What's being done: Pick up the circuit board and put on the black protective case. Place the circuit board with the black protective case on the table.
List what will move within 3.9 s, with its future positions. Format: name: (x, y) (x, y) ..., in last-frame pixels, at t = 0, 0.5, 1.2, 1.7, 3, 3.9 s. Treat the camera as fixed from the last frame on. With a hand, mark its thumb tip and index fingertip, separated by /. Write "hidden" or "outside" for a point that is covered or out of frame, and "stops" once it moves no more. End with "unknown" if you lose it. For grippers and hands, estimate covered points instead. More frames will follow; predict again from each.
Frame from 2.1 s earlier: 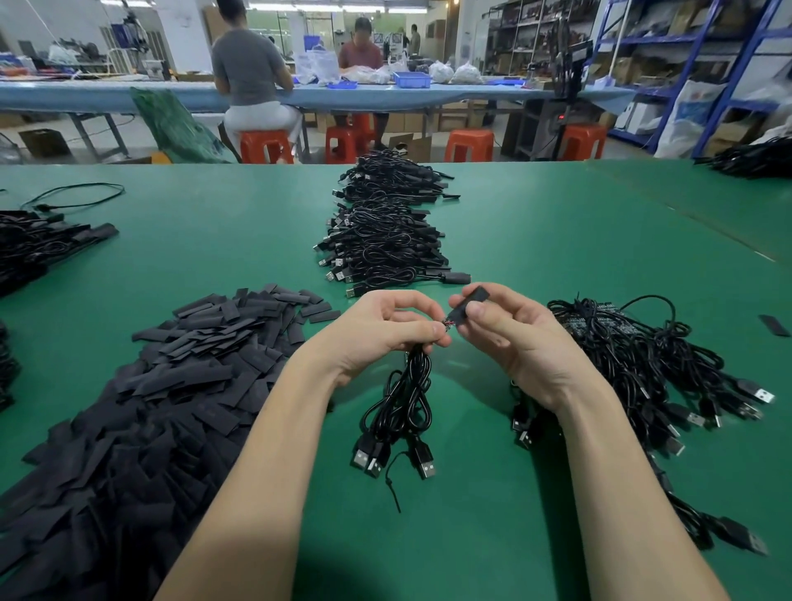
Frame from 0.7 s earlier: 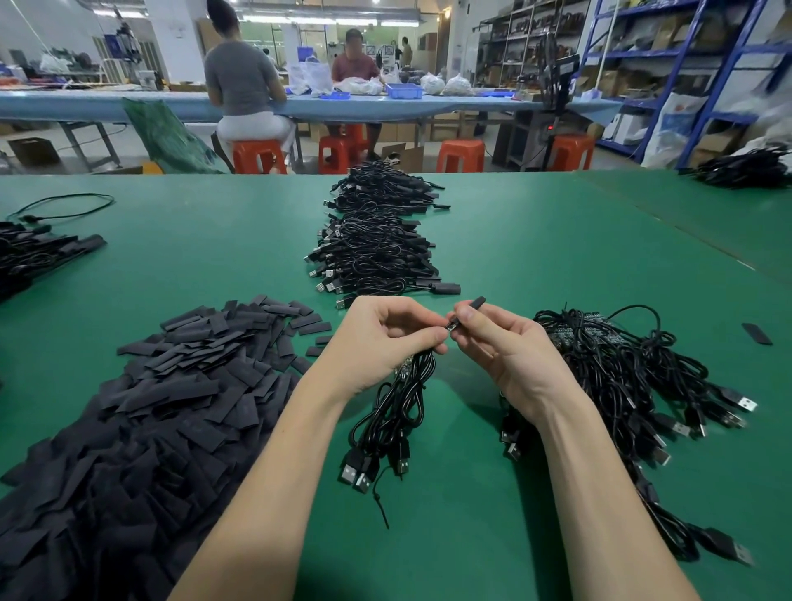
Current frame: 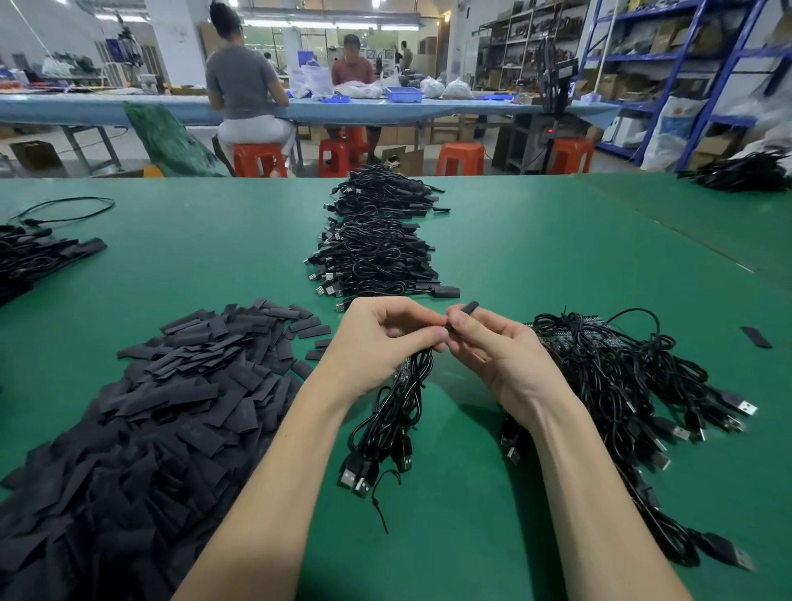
black USB cable with circuit board: (413, 390) (422, 386) (420, 382) (428, 379) hidden hidden
left hand: (446, 336)/(447, 323) (453, 339)/(446, 327) (448, 333)/(440, 324) (463, 348)/(438, 329) (383, 262)/(380, 256) (402, 346)/(399, 351)
right hand: (454, 316)/(445, 315) (463, 302)/(465, 288) (454, 305)/(462, 290) (479, 296)/(488, 286) (427, 337)/(430, 346) (414, 359)/(423, 366)

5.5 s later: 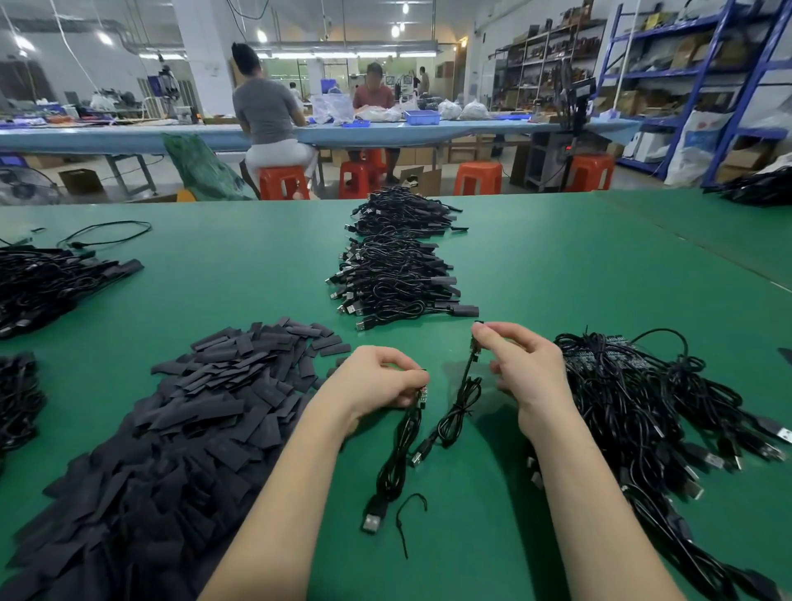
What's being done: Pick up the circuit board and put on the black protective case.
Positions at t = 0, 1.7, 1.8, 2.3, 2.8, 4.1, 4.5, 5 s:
black USB cable with circuit board: (458, 409) (428, 401) (421, 405) (423, 405) (423, 407) (438, 398) (437, 392) (441, 385)
black USB cable with circuit board: (396, 461) (362, 481) stops
flat black protective sleeve: hidden (425, 288) (472, 312) (484, 319) (476, 323) (485, 333) (482, 331) (474, 327)
left hand: (428, 378)/(423, 378) (421, 334)/(420, 329) (428, 337)/(427, 331) (449, 351)/(452, 348) (451, 357)/(454, 354) (467, 359)/(469, 356) (467, 353)/(463, 346) (464, 348)/(460, 340)
right hand: (475, 323)/(478, 328) (423, 306)/(430, 293) (460, 320)/(461, 306) (478, 322)/(480, 310) (473, 328)/(473, 313) (479, 339)/(473, 332) (471, 333)/(467, 321) (465, 329)/(476, 306)

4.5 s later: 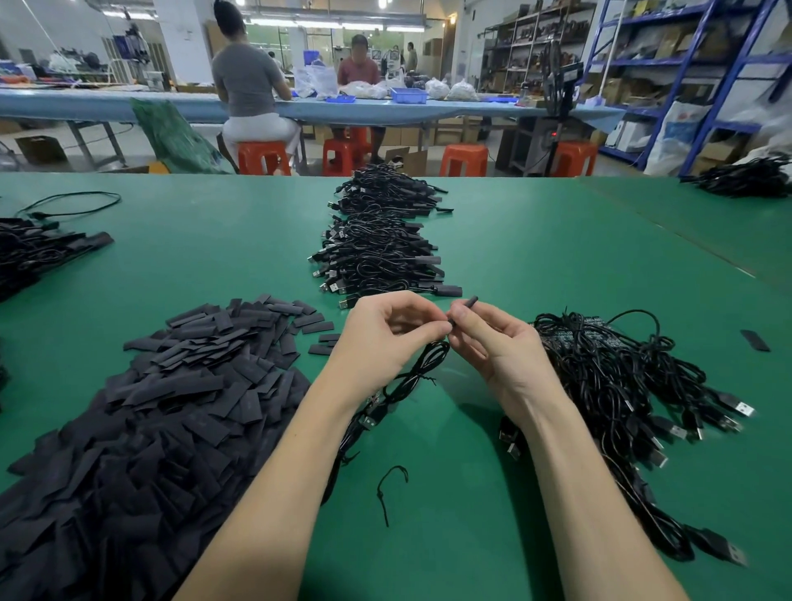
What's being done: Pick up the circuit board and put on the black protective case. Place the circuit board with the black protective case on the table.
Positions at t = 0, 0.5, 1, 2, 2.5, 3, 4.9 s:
black USB cable with circuit board: (418, 368) (422, 361) (450, 339) hidden hidden hidden hidden
black USB cable with circuit board: (348, 444) (348, 444) (348, 444) (348, 444) (348, 444) (327, 467) (368, 379)
flat black protective sleeve: (464, 309) (456, 305) (495, 296) hidden hidden hidden hidden
left hand: (449, 331)/(445, 323) (446, 325)/(442, 317) (453, 351)/(452, 328) (385, 246)/(386, 232) (385, 290)/(383, 287) (392, 294)/(396, 299) (403, 324)/(410, 316)
right hand: (453, 310)/(449, 299) (448, 307)/(459, 284) (491, 293)/(507, 283) (424, 330)/(424, 338) (365, 364)/(390, 369) (350, 403)/(370, 371) (397, 286)/(411, 270)

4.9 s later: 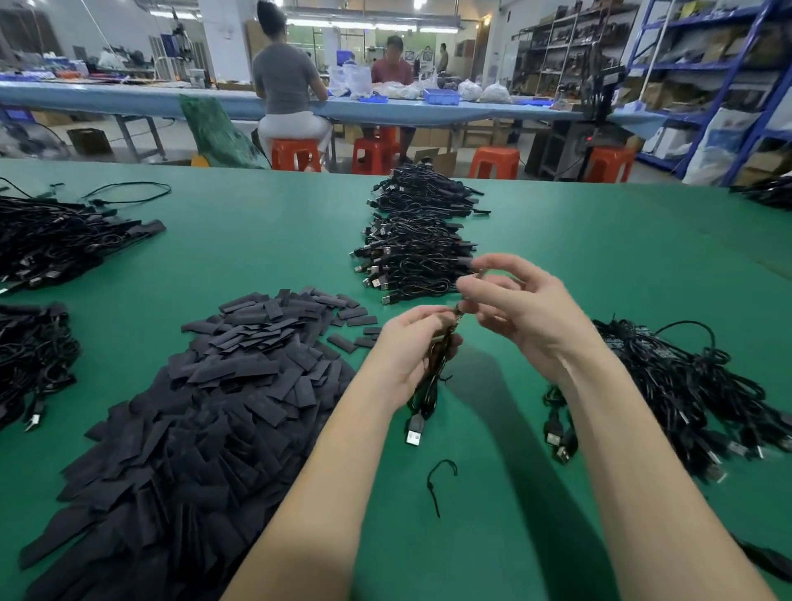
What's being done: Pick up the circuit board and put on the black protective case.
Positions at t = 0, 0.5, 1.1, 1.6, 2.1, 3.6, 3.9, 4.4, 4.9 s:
black USB cable with circuit board: (432, 372) (437, 386) (437, 388) (437, 386) (428, 382) (460, 379) (458, 378) (443, 296) hidden
flat black protective sleeve: (478, 278) (510, 306) (509, 308) (512, 311) (512, 315) (493, 317) (492, 315) (472, 279) hidden
left hand: (450, 322)/(459, 315) (470, 328)/(466, 335) (471, 330)/(474, 333) (473, 334)/(478, 331) (477, 347)/(474, 333) (487, 337)/(480, 332) (483, 337)/(478, 331) (439, 305)/(445, 293) (422, 225)/(436, 221)
right hand: (456, 283)/(468, 268) (497, 302)/(500, 295) (497, 309)/(499, 300) (499, 321)/(510, 305) (507, 315)/(503, 308) (493, 314)/(499, 297) (491, 314)/(496, 297) (494, 308)/(496, 307) (465, 318)/(461, 333)

